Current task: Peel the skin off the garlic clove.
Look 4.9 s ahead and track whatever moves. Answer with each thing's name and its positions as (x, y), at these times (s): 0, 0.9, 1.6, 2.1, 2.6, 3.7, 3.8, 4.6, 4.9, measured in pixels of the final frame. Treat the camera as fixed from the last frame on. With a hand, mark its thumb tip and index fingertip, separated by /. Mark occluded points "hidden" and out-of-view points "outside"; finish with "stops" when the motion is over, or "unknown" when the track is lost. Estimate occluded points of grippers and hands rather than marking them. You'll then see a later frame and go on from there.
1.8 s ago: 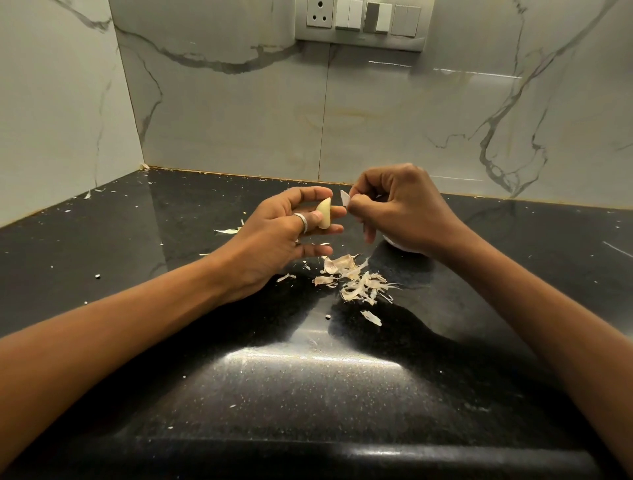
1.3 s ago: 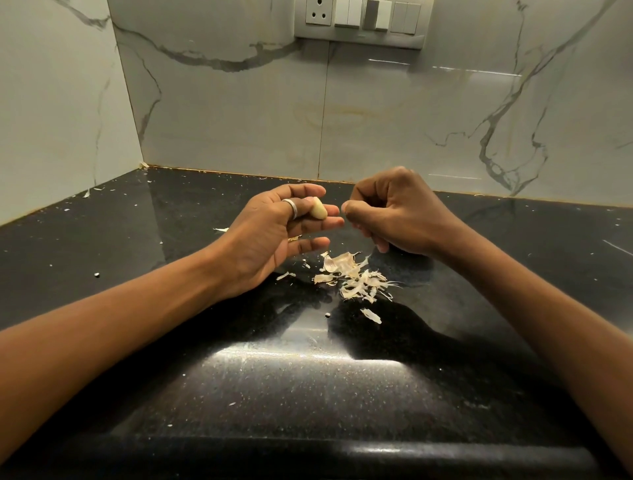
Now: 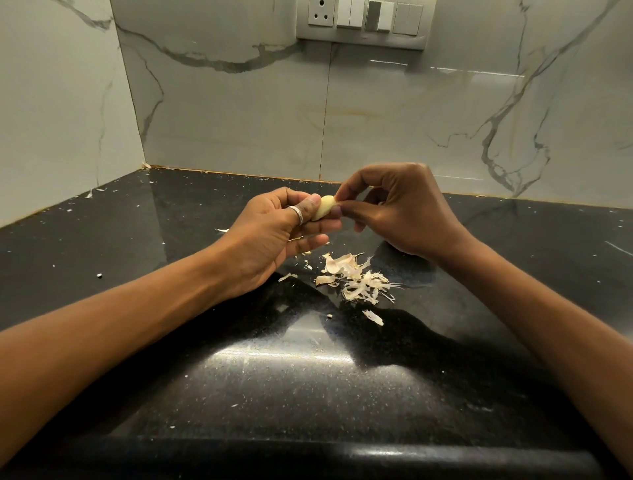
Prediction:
plump peeled garlic clove: (324, 206) (323, 210) (329, 203) (377, 184) (409, 216) (386, 223) (386, 223) hidden hidden
slender garlic clove with papery skin: hidden hidden hidden hidden hidden hidden hidden (293, 240) (293, 228)
left hand: (317, 197)/(319, 202) (315, 200)/(334, 198) (325, 198)/(324, 198) (326, 193)/(328, 198) (327, 195)/(329, 201) (318, 191)/(318, 186) (318, 198)/(317, 197) (281, 244)/(279, 239) (285, 232)/(282, 224)
right hand: (338, 208)/(340, 201) (336, 206)/(339, 201) (337, 211)/(334, 186) (371, 191)/(371, 170) (407, 216)/(401, 207) (361, 177)/(358, 163) (349, 178)/(343, 168) (305, 237)/(288, 235) (312, 219)/(298, 219)

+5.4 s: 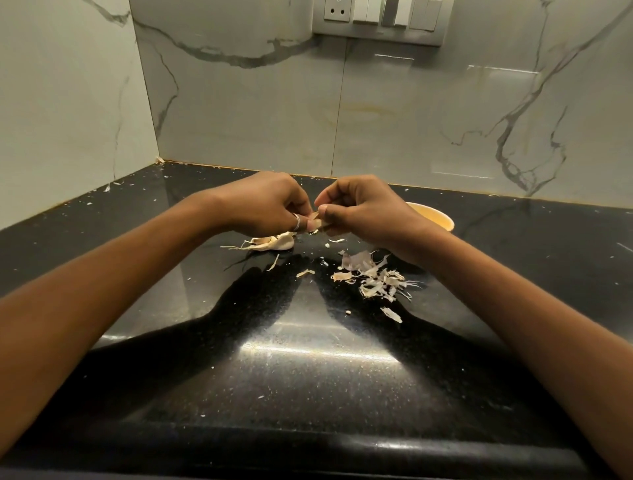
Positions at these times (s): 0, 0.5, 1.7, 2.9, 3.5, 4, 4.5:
slender garlic clove with papery skin: (315, 221) (316, 218) (333, 184) (338, 185) (348, 197) (343, 196) (345, 203)
left hand: (319, 224)/(313, 225) (307, 221)/(311, 228) (340, 195)/(330, 189) (334, 183)/(333, 177) (343, 215)/(350, 197) (339, 209)/(355, 197) (340, 215)/(360, 215)
right hand: (322, 214)/(319, 210) (323, 228)/(318, 209) (338, 188)/(335, 190) (341, 193)/(329, 202) (344, 197)/(338, 210) (349, 199)/(339, 207) (349, 198)/(344, 208)

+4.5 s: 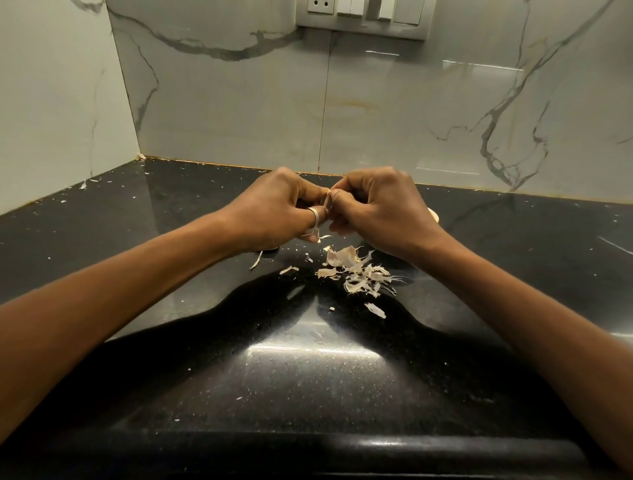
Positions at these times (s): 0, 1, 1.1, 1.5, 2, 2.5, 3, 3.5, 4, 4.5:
slender garlic clove with papery skin: (328, 199) (332, 200) (330, 197) (329, 195) (329, 190) (326, 189) (333, 189) (333, 191) (319, 171) (328, 181)
left hand: (323, 211)/(344, 210) (324, 216)/(348, 206) (331, 209)/(352, 198) (329, 204)/(334, 188) (333, 192)/(332, 183) (323, 181)/(327, 174) (330, 192)/(337, 180) (330, 186)/(337, 179) (315, 159)/(320, 154) (323, 171)/(325, 162)
right hand: (333, 193)/(328, 204) (339, 197)/(330, 208) (339, 196)/(329, 205) (339, 191)/(335, 198) (345, 187)/(341, 197) (352, 182)/(344, 198) (345, 181)/(339, 190) (344, 187)/(341, 199) (342, 192)/(345, 205) (336, 190)/(336, 204)

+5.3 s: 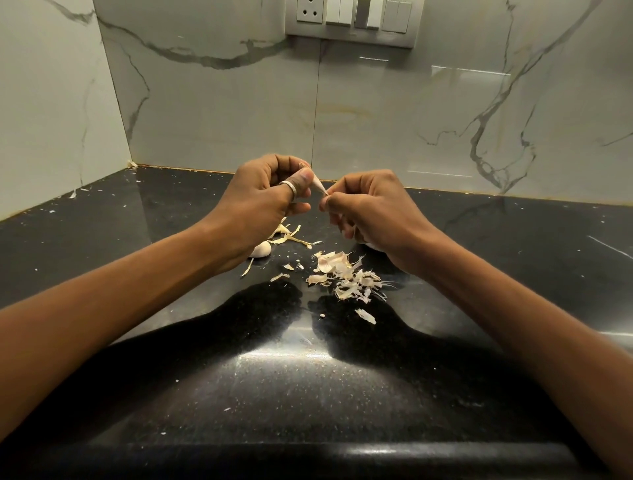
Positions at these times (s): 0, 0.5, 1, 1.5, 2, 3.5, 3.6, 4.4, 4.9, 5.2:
slender garlic clove with papery skin: (318, 184) (328, 184) (328, 186) (322, 191) (322, 194) (323, 193) (323, 194) (322, 201) stops
left hand: (307, 176)/(311, 173) (320, 191)/(324, 183) (320, 194)/(320, 188) (328, 200)/(310, 195) (315, 189)/(307, 189) (324, 201)/(326, 183) (322, 202)/(324, 184) (322, 206)/(324, 196) (321, 210)/(320, 208) (322, 214)/(321, 211)
right hand: (329, 203)/(325, 213) (337, 185)/(332, 192) (350, 178)/(343, 192) (327, 186)/(326, 177) (333, 193)/(331, 197) (332, 190)/(326, 197) (332, 190)/(324, 200) (331, 194)/(320, 207) (329, 199)/(320, 212) (328, 201)/(323, 214)

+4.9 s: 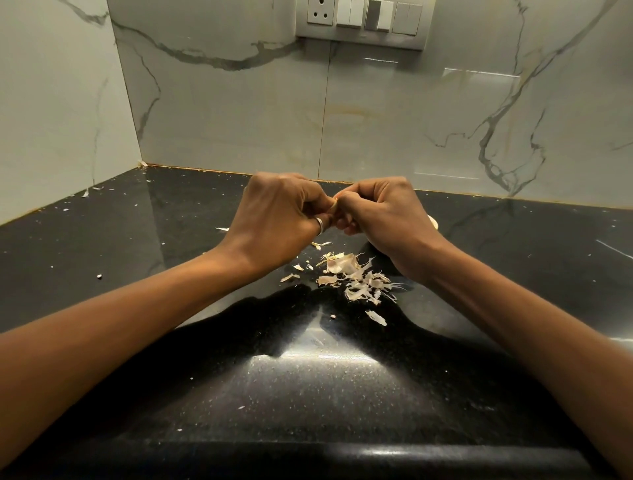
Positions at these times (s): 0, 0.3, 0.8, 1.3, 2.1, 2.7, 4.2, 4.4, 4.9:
slender garlic clove with papery skin: (333, 205) (334, 205) (330, 203) (333, 202) (334, 193) (325, 178) (333, 200) stops
left hand: (332, 211)/(331, 210) (333, 216)/(331, 213) (323, 212)/(334, 192) (330, 218)/(336, 195) (340, 204)/(333, 182) (327, 187)/(325, 161) (325, 217)/(337, 195) (324, 217)/(337, 195) (328, 210)/(335, 189)
right hand: (339, 201)/(330, 214) (339, 203)/(333, 216) (335, 201)/(330, 211) (340, 200)/(332, 211) (346, 190)/(338, 203) (360, 187)/(351, 200) (339, 193)/(336, 200) stops

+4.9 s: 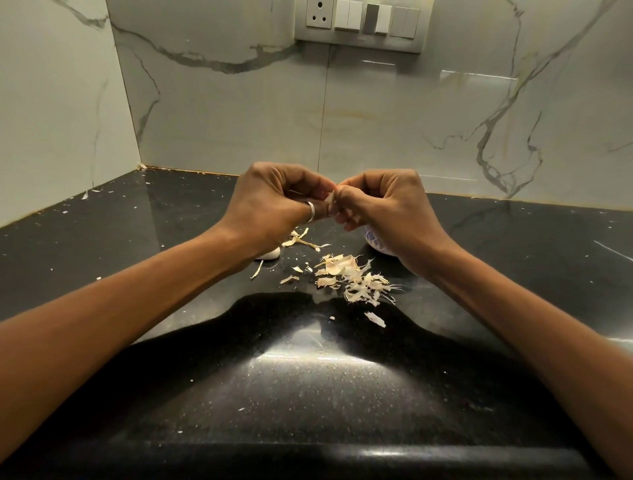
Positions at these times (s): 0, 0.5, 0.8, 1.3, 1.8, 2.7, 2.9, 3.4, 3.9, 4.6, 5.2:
slender garlic clove with papery skin: (331, 199) (334, 199) (335, 195) (320, 167) (334, 185) (318, 174) (325, 182) (332, 188) (330, 192) (326, 206) (326, 209)
left hand: (328, 212)/(334, 191) (329, 216)/(336, 193) (335, 209)/(339, 183) (321, 180)/(320, 159) (337, 195)/(336, 171) (307, 173)/(312, 152) (318, 179)/(322, 157) (328, 187)/(334, 171) (326, 184)/(328, 175) (320, 205)/(320, 199) (319, 206)/(319, 202)
right hand: (340, 194)/(331, 202) (341, 195)/(335, 201) (342, 196)/(335, 205) (348, 191)/(346, 202) (347, 180)/(342, 196) (343, 199)/(342, 204) (335, 189)/(336, 193) (331, 199)/(333, 184) (329, 204)/(332, 207) (323, 216)/(331, 217) (323, 220)/(332, 222)

